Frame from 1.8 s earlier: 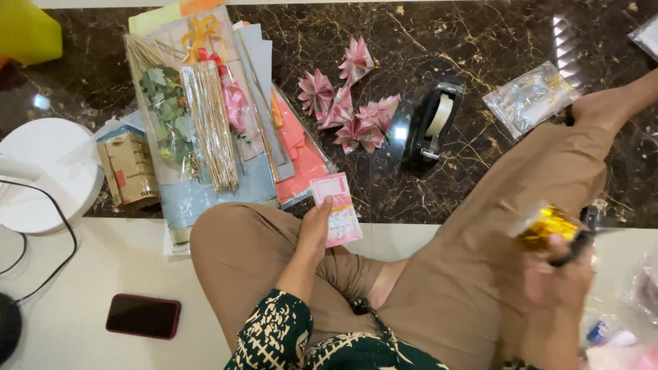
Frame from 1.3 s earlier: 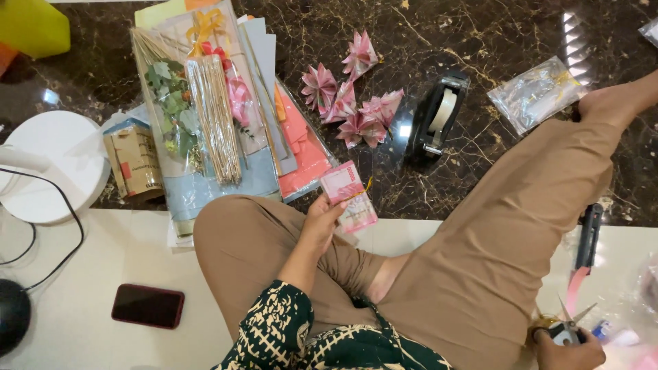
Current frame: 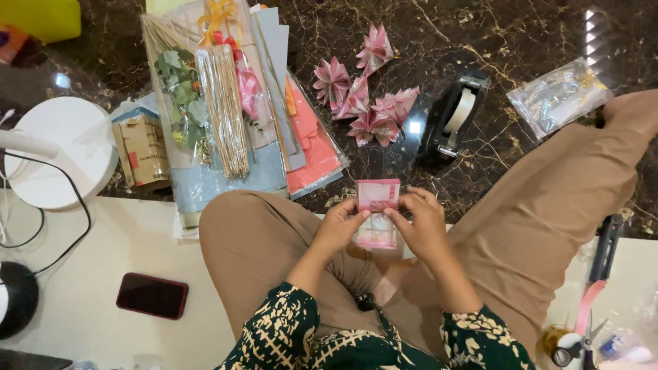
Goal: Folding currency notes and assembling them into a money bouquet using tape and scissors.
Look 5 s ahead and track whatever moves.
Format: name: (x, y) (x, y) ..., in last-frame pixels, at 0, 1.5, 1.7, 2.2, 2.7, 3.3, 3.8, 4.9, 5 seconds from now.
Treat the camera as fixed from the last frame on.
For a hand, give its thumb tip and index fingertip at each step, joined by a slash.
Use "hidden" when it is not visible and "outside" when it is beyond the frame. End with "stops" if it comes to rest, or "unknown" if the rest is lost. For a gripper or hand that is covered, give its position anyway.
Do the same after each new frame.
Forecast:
bundle of pink banknotes with gold tie: (377, 214) (363, 207) (364, 208) (366, 209) (366, 205) (375, 210) (384, 198) (376, 183) (373, 185)
left hand: (370, 214)/(371, 207) (359, 205)/(361, 204) (359, 206)/(362, 206) (365, 216)/(360, 211) (368, 210)/(366, 208) (364, 207)/(364, 205) (376, 220)/(373, 204) (374, 209)/(372, 196) (362, 198)/(367, 198)
right hand: (386, 214)/(393, 208) (387, 213)/(393, 207) (386, 209)/(388, 208) (381, 212)/(382, 212) (386, 216)/(389, 207) (384, 213)/(384, 208) (394, 202)/(394, 195) (364, 227)/(371, 197) (367, 225)/(368, 202)

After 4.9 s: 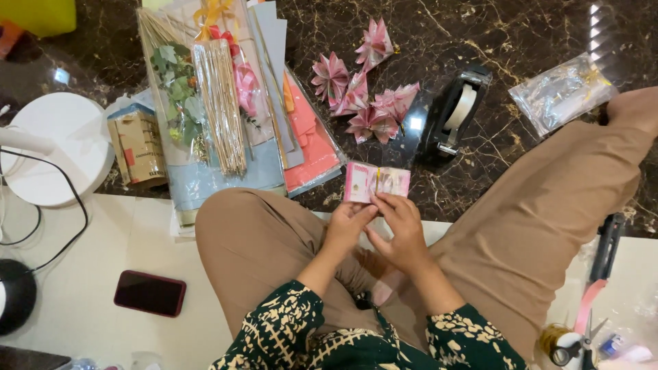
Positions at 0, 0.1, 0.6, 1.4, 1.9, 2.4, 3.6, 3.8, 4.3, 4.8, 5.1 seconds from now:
bundle of pink banknotes with gold tie: (376, 183) (373, 185) (387, 208) (391, 202) (390, 198) (392, 200) (383, 203) (382, 205) (384, 219) (383, 227) (383, 229)
left hand: (374, 209)/(372, 197) (362, 198)/(367, 198) (381, 221)/(381, 210) (375, 215)/(375, 211) (364, 209)/(372, 208) (370, 215)/(378, 211) (372, 211)/(368, 203) (376, 211)/(371, 195) (378, 227)/(380, 219) (380, 231)/(383, 218) (377, 222)/(381, 216)
right hand: (364, 227)/(371, 197) (367, 225)/(368, 202) (404, 202)/(405, 198) (404, 198)/(401, 200) (405, 198)/(403, 196) (408, 198)/(405, 197) (393, 204)/(393, 204) (392, 205)/(391, 205) (397, 203)/(401, 184) (395, 205)/(399, 202) (405, 201)/(401, 203)

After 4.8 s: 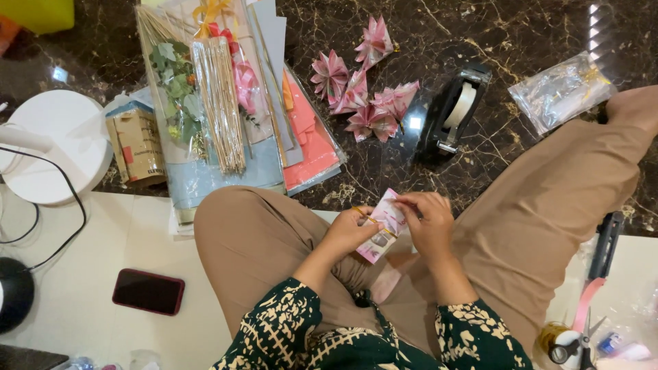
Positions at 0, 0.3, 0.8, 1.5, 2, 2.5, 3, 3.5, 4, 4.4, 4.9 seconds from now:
bundle of pink banknotes with gold tie: (382, 225) (382, 228) (377, 216) (375, 215) (372, 213) (373, 208) (374, 207) (382, 204) (381, 210) stops
left hand: (380, 229)/(383, 217) (377, 221)/(380, 215) (366, 210)/(370, 204) (372, 211)/(372, 204) (370, 209)/(370, 203) (370, 208)/(370, 198) (371, 208)/(371, 198) (369, 205)/(349, 179) (375, 215)/(372, 204) (372, 207)/(371, 198) (377, 222)/(361, 195)
right hand: (395, 204)/(398, 200) (405, 200)/(400, 201) (395, 208)/(393, 211) (399, 208)/(391, 212) (401, 207)/(389, 212) (391, 209)/(393, 206) (387, 211)/(394, 203) (398, 206)/(407, 199) stops

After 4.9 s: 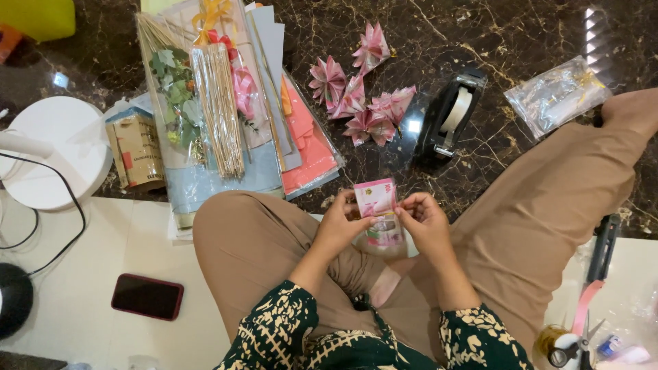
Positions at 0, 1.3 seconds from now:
left hand: (375, 223)/(360, 196) (383, 225)/(375, 212)

